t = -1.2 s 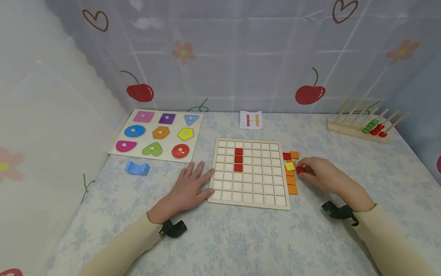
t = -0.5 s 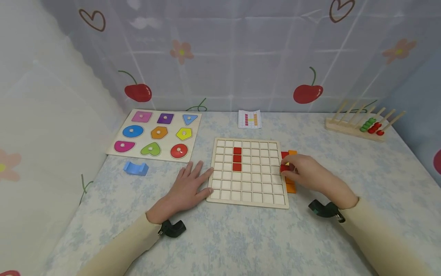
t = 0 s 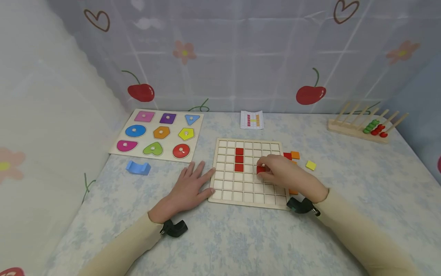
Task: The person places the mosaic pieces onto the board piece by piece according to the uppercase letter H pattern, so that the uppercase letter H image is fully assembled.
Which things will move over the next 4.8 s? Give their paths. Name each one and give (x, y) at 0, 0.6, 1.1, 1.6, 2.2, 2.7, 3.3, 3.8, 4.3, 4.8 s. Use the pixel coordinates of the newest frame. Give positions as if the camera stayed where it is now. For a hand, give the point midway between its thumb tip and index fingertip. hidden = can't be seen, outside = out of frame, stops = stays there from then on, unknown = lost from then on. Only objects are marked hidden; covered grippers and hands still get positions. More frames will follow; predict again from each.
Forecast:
red square tile: (261, 169) (244, 173) (239, 174) stops
right hand: (260, 173) (242, 175) (239, 179) (239, 178) (238, 179) (238, 179) (240, 175) (261, 161) (282, 156) (288, 153)

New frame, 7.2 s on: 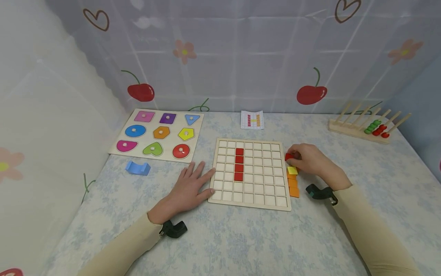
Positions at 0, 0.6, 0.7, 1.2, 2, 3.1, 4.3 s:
red square tile: (289, 156) (290, 157) (291, 157) (286, 155) (260, 171) (241, 182) (239, 186)
right hand: (289, 159) (290, 159) (290, 159) (286, 158) (260, 174) (241, 186) (239, 189)

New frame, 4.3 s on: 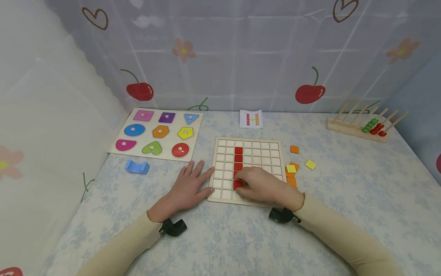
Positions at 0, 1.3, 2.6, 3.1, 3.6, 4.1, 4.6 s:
right hand: (238, 187) (237, 187) (237, 188) (247, 178) (268, 172) (288, 166) (298, 160)

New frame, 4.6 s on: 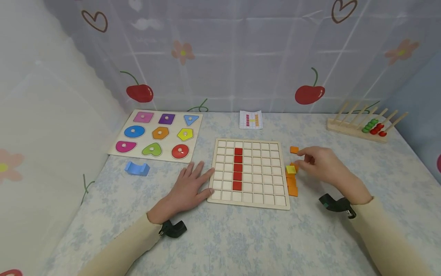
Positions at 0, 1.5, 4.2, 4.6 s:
yellow square tile: hidden (309, 164) (294, 162) (271, 161)
right hand: (298, 161) (310, 167) (294, 164) (272, 162)

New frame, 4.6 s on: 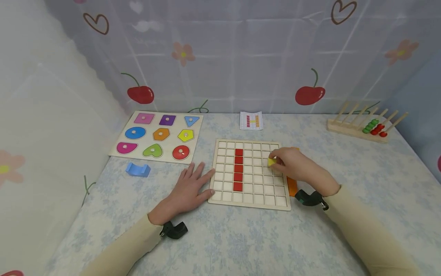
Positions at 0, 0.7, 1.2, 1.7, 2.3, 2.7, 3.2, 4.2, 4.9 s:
yellow square tile: (271, 162) (254, 164) (250, 165) (249, 168) stops
right hand: (273, 163) (254, 167) (250, 168) (248, 169) (249, 170) (251, 173) (249, 172) stops

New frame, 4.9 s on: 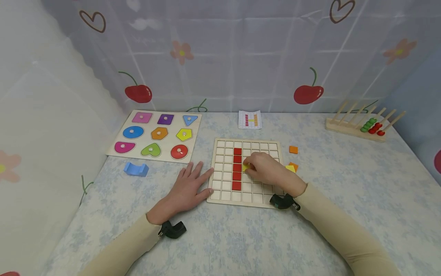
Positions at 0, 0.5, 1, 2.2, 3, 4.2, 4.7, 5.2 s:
right hand: (247, 169) (247, 168) (250, 167) (291, 164) (291, 170) stops

